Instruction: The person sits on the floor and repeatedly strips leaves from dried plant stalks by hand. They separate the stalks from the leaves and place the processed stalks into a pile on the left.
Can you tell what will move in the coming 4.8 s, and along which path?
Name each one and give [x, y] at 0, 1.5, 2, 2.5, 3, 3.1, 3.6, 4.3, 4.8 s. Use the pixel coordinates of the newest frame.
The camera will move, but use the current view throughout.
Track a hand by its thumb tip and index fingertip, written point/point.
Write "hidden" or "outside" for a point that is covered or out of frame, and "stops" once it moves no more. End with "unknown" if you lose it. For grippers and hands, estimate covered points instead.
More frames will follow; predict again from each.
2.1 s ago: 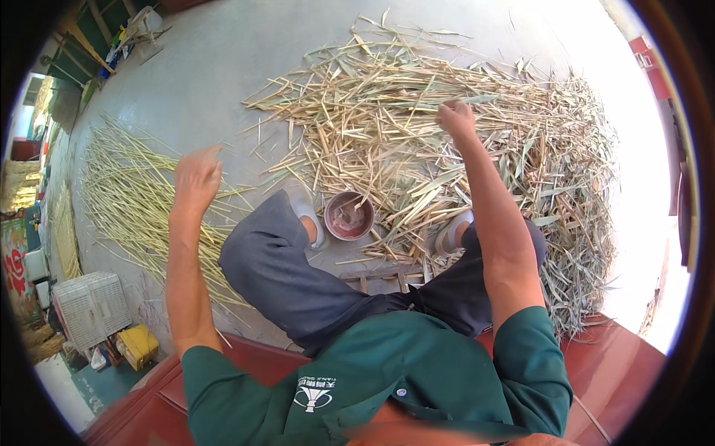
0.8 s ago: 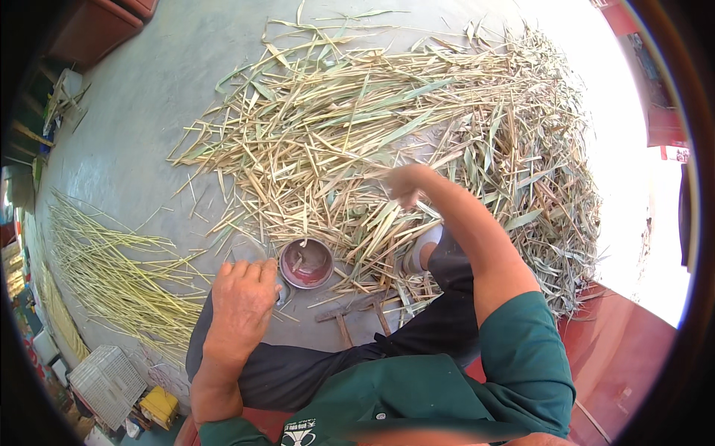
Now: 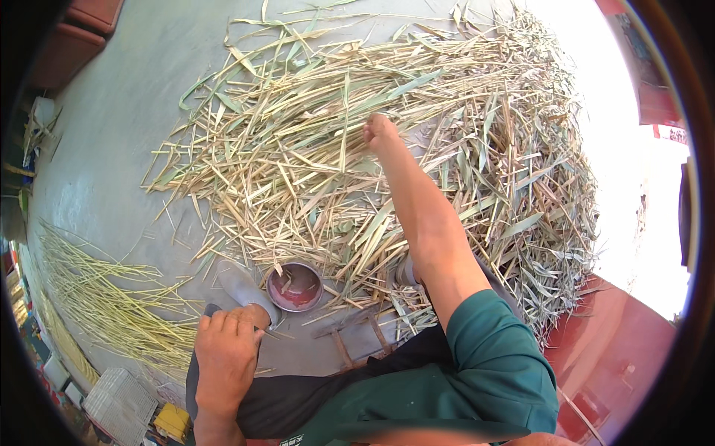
long dried reed stalk: hidden [379, 177] [384, 182] [360, 181] [370, 192] [369, 201] [362, 203] [334, 197] [348, 201]
left hand: [261, 339]/[250, 313] [274, 246]/[256, 227] [244, 215]/[201, 194] [262, 241]/[242, 242] [308, 248]/[282, 243] [333, 246]/[308, 242] [269, 259]/[246, 249] [260, 254]/[233, 250] [282, 249]/[259, 223]
right hand: [368, 118]/[367, 119] [439, 142]/[420, 137] [417, 167]/[399, 157] [451, 131]/[429, 122] [449, 143]/[427, 145] [428, 161]/[406, 156] [459, 173]/[427, 193] [527, 139]/[499, 121] [516, 145]/[506, 135]

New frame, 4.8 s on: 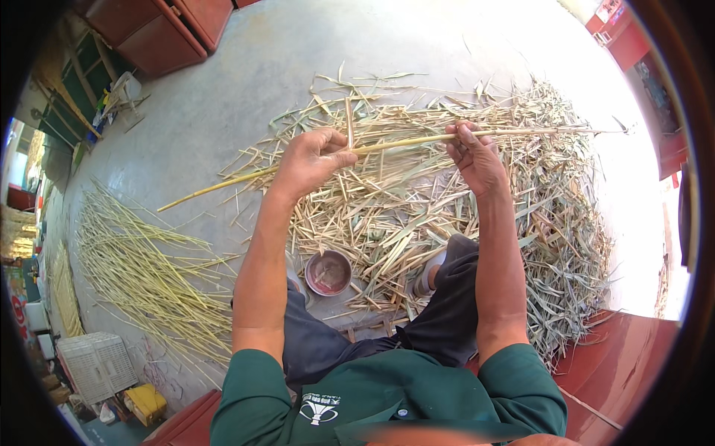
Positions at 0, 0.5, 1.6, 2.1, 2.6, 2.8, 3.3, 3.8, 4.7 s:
long dried reed stalk: [385, 145] [390, 144] [391, 146] [386, 153] [385, 143] [394, 144] [403, 145] stops
left hand: [353, 158]/[344, 151] [322, 127]/[313, 126] [371, 158]/[362, 151] [370, 152]/[362, 146] [345, 154]/[342, 149] [350, 155]/[347, 152] [364, 155]/[358, 149] [338, 136]/[324, 138] [339, 135]/[321, 126]
right hand: [464, 127]/[460, 125] [468, 127]/[462, 125] [416, 141]/[406, 146] [416, 143]/[406, 139] [443, 133]/[435, 133] [446, 134]/[440, 135] [455, 136]/[448, 138] [462, 134]/[457, 142] [463, 129]/[457, 138]

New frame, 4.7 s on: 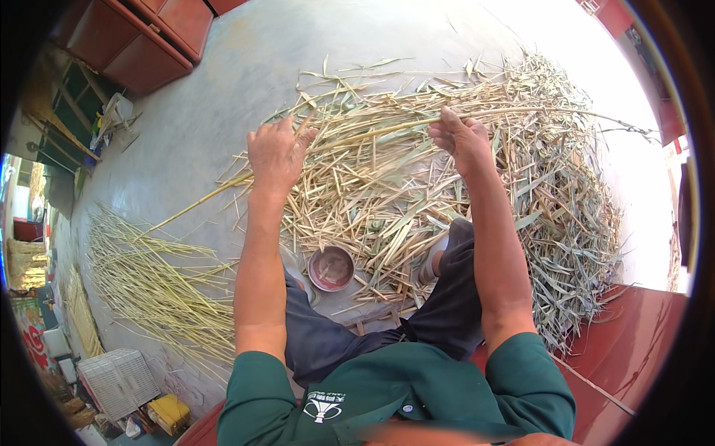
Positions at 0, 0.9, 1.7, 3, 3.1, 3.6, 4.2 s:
long dried reed stalk: [382, 132] [384, 132] [390, 117] [388, 129] [388, 129] [389, 131] [384, 124]
left hand: [314, 132]/[296, 126] [361, 141]/[348, 130] [338, 140]/[332, 137] [362, 141]/[358, 137] [362, 141]/[359, 137] [301, 106]/[295, 104] [339, 136]/[333, 132]
right hand: [444, 108]/[439, 119] [406, 113]/[402, 127] [429, 110]/[424, 101] [457, 104]/[453, 109] [458, 104]/[454, 109] stops

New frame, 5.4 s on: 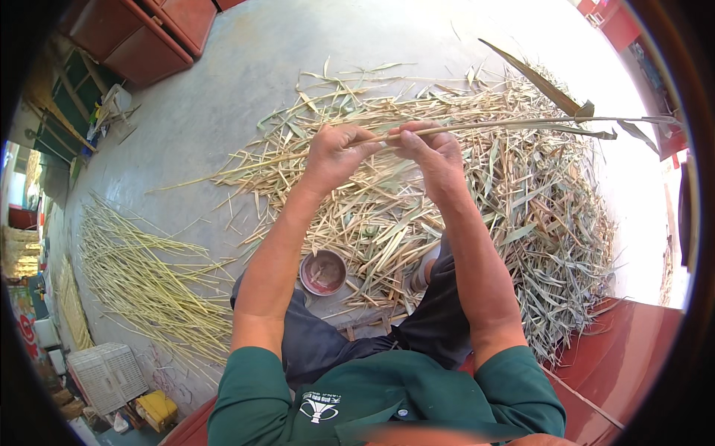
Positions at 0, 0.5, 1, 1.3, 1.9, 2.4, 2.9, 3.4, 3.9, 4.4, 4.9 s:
long dried reed stalk: [385, 138] [394, 140] [373, 141] [377, 135] [382, 126] [377, 120] [386, 125] [386, 124] [370, 123] [378, 132] [358, 127]
left hand: [378, 147]/[374, 142] [269, 105]/[268, 109] [344, 156]/[339, 148] [342, 145]/[340, 142] [331, 135]/[319, 123] [308, 111]/[303, 105] [300, 102]/[296, 99] [338, 136]/[335, 131] [315, 137]/[311, 131] [366, 139]/[362, 132] [219, 99]/[225, 103]
right hand: [406, 132]/[402, 127] [412, 135]/[409, 130] [421, 130]/[420, 124] [425, 127]/[425, 121] [443, 116]/[440, 114] [440, 113]/[436, 117] [425, 115]/[421, 120] [418, 123]/[418, 117] [439, 118]/[431, 115] [411, 128]/[406, 124] [429, 125]/[428, 124]

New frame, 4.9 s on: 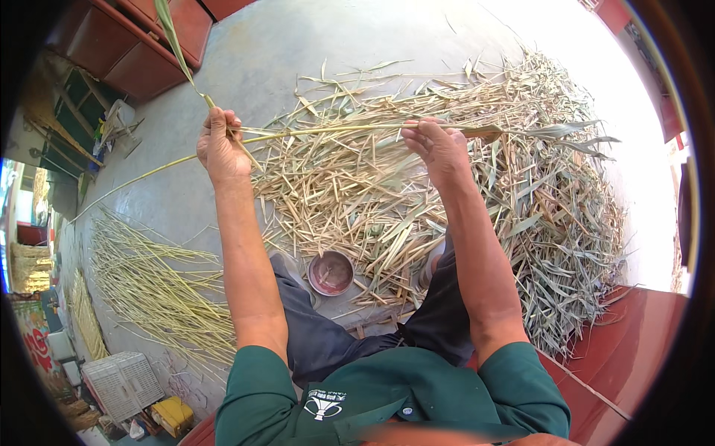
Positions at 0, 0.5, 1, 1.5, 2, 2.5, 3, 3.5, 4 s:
long dried reed stalk: [352, 128] [355, 128] [366, 128] [375, 135] [381, 144] [364, 135] [352, 126] [364, 133] [352, 145]
left hand: [215, 111]/[221, 115] [317, 119]/[306, 108] [326, 145]/[318, 143] [366, 147]/[363, 141] [252, 109]/[252, 109] [354, 138]/[348, 130] [313, 140]/[309, 137] [357, 134]/[353, 129] [279, 115]/[265, 108]
right hand: [422, 121]/[421, 120] [414, 121]/[414, 118] [440, 107]/[434, 110] [409, 124]/[404, 121] [431, 126]/[428, 126] [402, 123]/[402, 124] [425, 117]/[418, 113] [404, 124]/[402, 125] [416, 124]/[417, 124]

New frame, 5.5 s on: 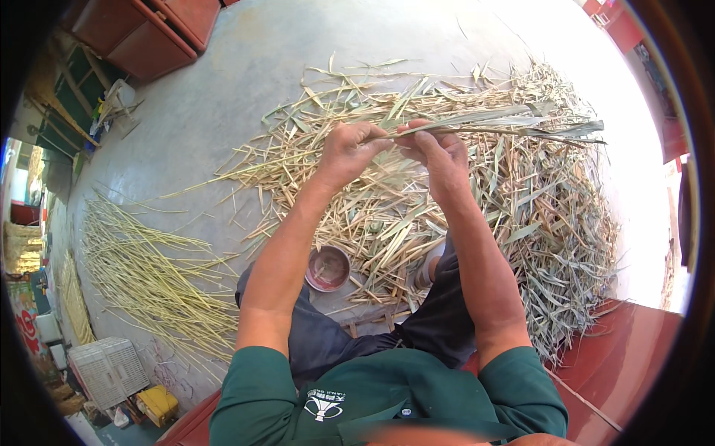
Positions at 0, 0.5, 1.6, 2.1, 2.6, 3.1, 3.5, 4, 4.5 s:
long dried reed stalk: [385, 137] [374, 142] [380, 127] [376, 131] [369, 139] [361, 137] [368, 131] [370, 134] [373, 126]
left hand: [388, 145]/[384, 140] [276, 86]/[273, 90] [370, 132]/[366, 128] [371, 143]/[367, 132] [300, 87]/[294, 88] [340, 144]/[335, 137] [340, 124]/[337, 125] [344, 149]/[333, 142] [362, 135]/[356, 130]
right hand: [421, 131]/[412, 124] [443, 127]/[438, 125] [417, 125]/[412, 121] [428, 123]/[419, 125] [437, 125]/[431, 123] [435, 122]/[429, 118] [441, 118]/[434, 114] [438, 120]/[432, 115] [432, 125]/[423, 120]

